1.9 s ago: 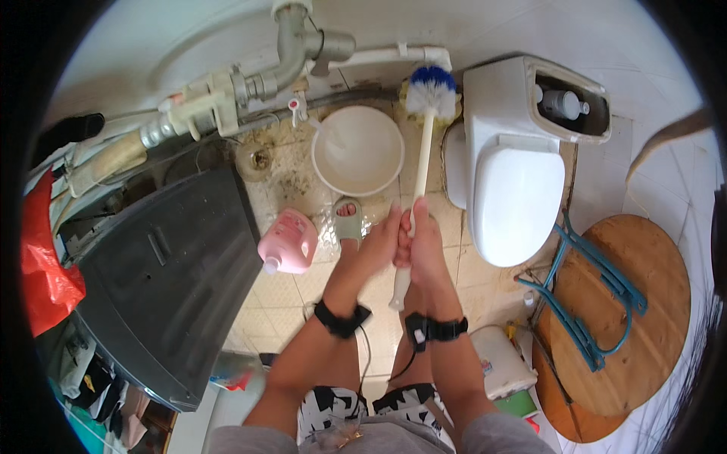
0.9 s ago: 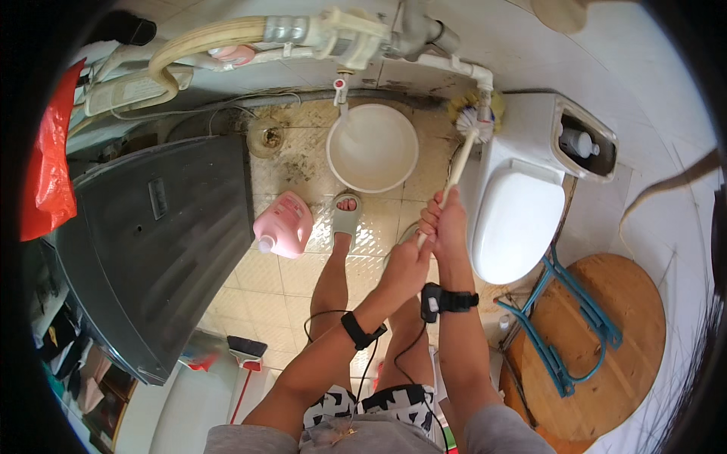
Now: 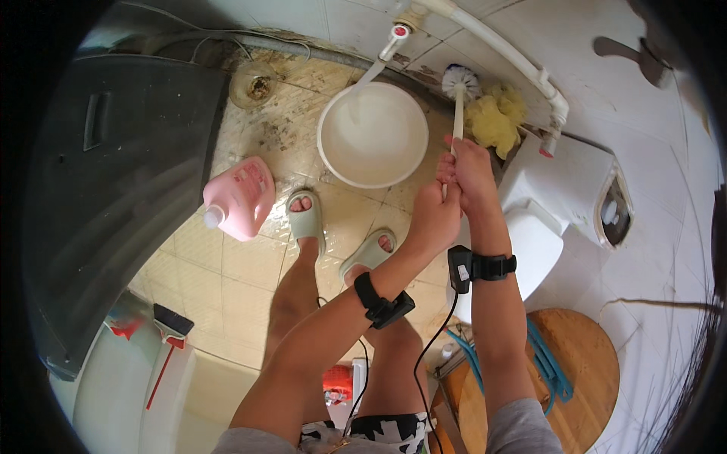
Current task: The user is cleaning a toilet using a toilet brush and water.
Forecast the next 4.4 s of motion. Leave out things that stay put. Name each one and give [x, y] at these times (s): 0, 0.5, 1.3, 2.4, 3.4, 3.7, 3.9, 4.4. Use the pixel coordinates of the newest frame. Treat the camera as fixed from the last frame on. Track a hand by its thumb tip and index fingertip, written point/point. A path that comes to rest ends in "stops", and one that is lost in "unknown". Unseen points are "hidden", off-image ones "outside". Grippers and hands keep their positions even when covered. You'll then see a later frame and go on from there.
toilet brush with blue and white bristles: [458, 123] [435, 100] [395, 91] [480, 168] [491, 212] [529, 259] [502, 244] [517, 260]
left hand: [456, 177]/[461, 194] [437, 135]/[437, 152] [401, 127]/[409, 149] [462, 219]/[462, 220] [457, 284]/[453, 279] [469, 309]/[464, 307] [438, 309]/[432, 305] [465, 316]/[453, 325]
right hand: [454, 140]/[447, 142] [433, 114]/[431, 117] [396, 105]/[393, 107] [480, 179]/[471, 173] [476, 239]/[462, 248] [511, 276]/[496, 284] [487, 272]/[470, 282] [501, 281]/[482, 288]

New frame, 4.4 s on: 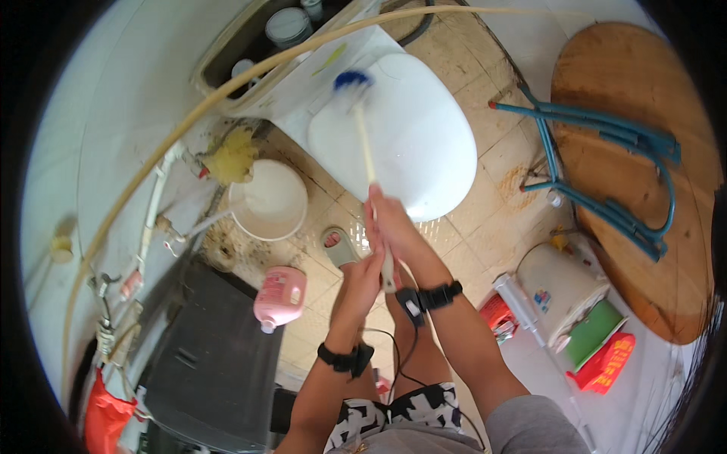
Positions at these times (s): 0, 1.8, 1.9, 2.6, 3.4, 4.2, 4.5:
toilet brush with blue and white bristles: [367, 150] [403, 222] [391, 182] [399, 247] [331, 209] [292, 184] [326, 138]
left hand: [377, 248]/[393, 255] [344, 284]/[347, 290] [339, 288]/[336, 288] [356, 311]/[360, 307] [340, 289]/[349, 284] [311, 252]/[332, 256] [312, 224]/[332, 245]
right hand: [372, 186]/[368, 211] [383, 252]/[363, 259] [383, 242]/[366, 248] [383, 280]/[370, 281] [346, 251]/[337, 263] [305, 211]/[303, 232] [323, 174]/[313, 201]

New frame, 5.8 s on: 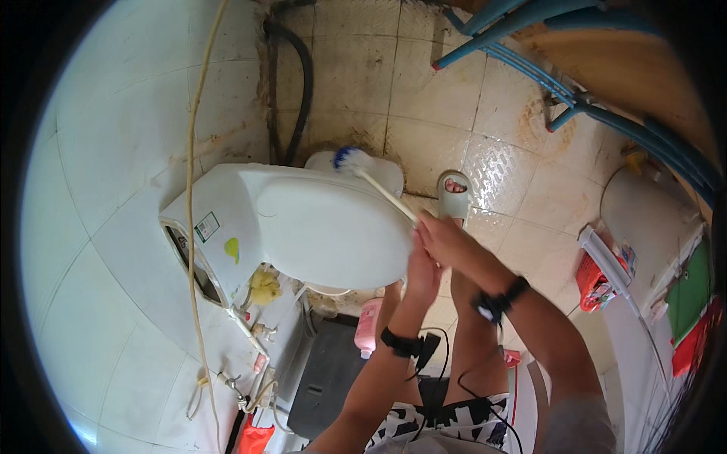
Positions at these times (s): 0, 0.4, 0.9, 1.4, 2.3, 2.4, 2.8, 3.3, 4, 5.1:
toilet brush with blue and white bristles: [390, 196] [418, 202] [433, 207] [427, 195] [246, 180] [244, 191] [233, 231] [228, 288] [230, 280] [382, 288]
left hand: [412, 232]/[434, 225] [458, 228]/[475, 223] [460, 229]/[459, 220] [457, 227]/[469, 222] [276, 204]/[302, 184] [270, 197]/[293, 181] [265, 256]/[282, 241] [246, 291]/[252, 287] [251, 285]/[264, 284] [376, 298]/[385, 289]
right hand: [420, 228]/[422, 224] [463, 233]/[462, 228] [471, 239]/[474, 228] [471, 237]/[467, 214] [287, 197]/[302, 188] [274, 209]/[288, 199] [278, 273]/[279, 254] [261, 302]/[270, 292] [265, 297]/[274, 285] [406, 327]/[411, 334]

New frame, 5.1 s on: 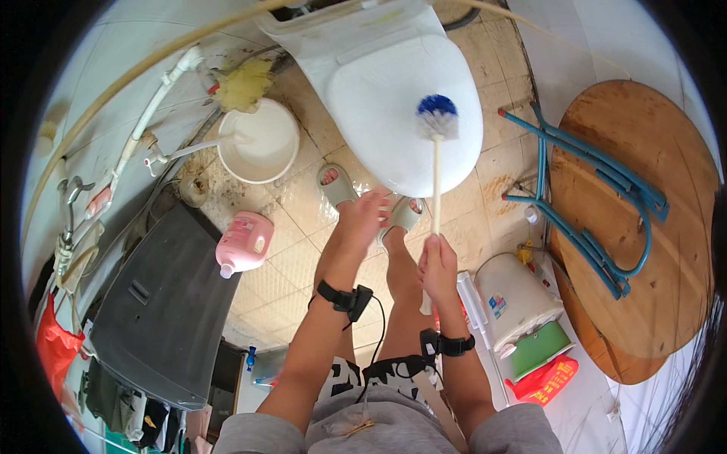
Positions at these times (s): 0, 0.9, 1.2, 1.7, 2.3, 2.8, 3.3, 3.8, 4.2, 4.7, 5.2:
toilet brush with blue and white bristles: [437, 187] [472, 253] [465, 246] [451, 186] [360, 139] [341, 139] [332, 151] [281, 89] [341, 80] [324, 105] [407, 62]
white toilet lid: [403, 116] [396, 108] [424, 123] outside outside stops
left hand: [380, 196]/[385, 194] [365, 191]/[367, 185] [344, 209]/[343, 198] [220, 48]/[231, 31] [348, 156]/[363, 166] [359, 160]/[373, 164] [344, 178]/[359, 194] [293, 155]/[319, 173] [336, 121]/[352, 150] [322, 151]/[342, 170] [396, 81]/[396, 114]
right hand: [432, 237]/[423, 249] [464, 286]/[451, 295] [458, 288]/[447, 298] [447, 236]/[442, 236] [368, 175]/[364, 182] [367, 183]/[362, 183] [345, 203]/[343, 193] [296, 188]/[295, 172] [327, 163]/[322, 142] [331, 191]/[327, 170] [390, 106]/[362, 106]

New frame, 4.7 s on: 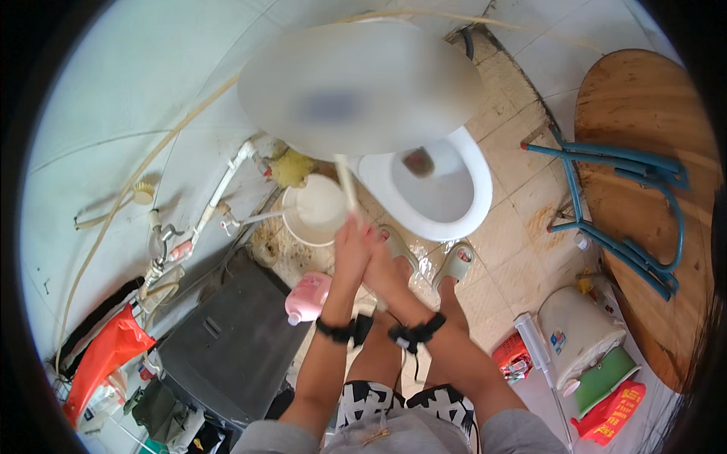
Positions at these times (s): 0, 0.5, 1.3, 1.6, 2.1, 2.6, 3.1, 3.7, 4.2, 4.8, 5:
toilet brush with blue and white bristles: [345, 178] [401, 131] [408, 140] [398, 128] [340, 135] [351, 183] [316, 175] [368, 156] [377, 160] [353, 118] [367, 174]
left hand: [349, 211]/[368, 224] [397, 148]/[404, 174] [399, 146]/[401, 171] [391, 135]/[394, 159] [335, 162]/[350, 190] [350, 209]/[363, 229] [319, 211]/[346, 229] [360, 173]/[367, 202] [373, 177]/[376, 204] [350, 142]/[360, 177] [363, 186]/[366, 215]
right hand: [359, 240]/[357, 226] [396, 169]/[379, 173] [399, 165]/[381, 171] [393, 156]/[371, 172] [348, 190]/[336, 196] [360, 231]/[352, 236] [344, 235]/[335, 239] [351, 202]/[345, 204] [366, 200]/[359, 202] [340, 182]/[337, 181] [352, 212]/[346, 212]

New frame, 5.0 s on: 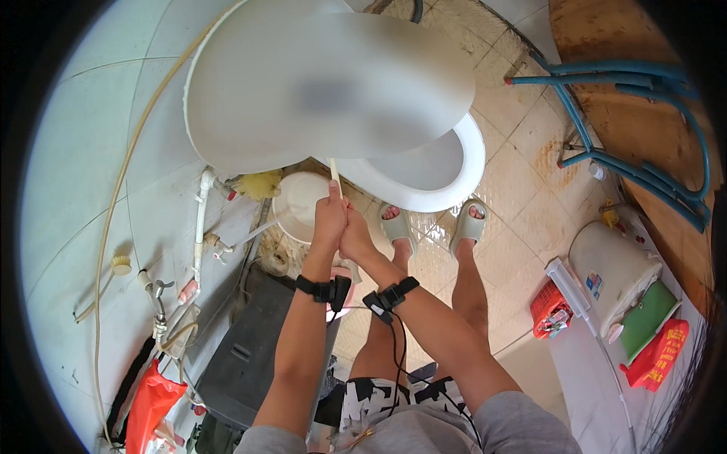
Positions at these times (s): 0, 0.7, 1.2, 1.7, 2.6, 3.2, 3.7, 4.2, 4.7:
toilet brush with blue and white bristles: [333, 162] [375, 132] [370, 175] [396, 219] [422, 233] [442, 157] [402, 107] [386, 130] [359, 162]
left hand: [331, 178]/[346, 207] [381, 149]/[397, 171] [387, 200]/[406, 209] [426, 237]/[441, 242] [443, 267]/[449, 276] [453, 184]/[466, 205] [441, 146]/[442, 168] [414, 169]/[411, 174] [373, 179]/[389, 202]
right hand: [328, 209]/[323, 209] [383, 177]/[379, 184] [405, 216]/[403, 216] [436, 264]/[441, 253] [442, 294]/[441, 290] [452, 213]/[456, 198] [425, 184]/[429, 174] [393, 191]/[396, 185] [375, 218]/[380, 204]

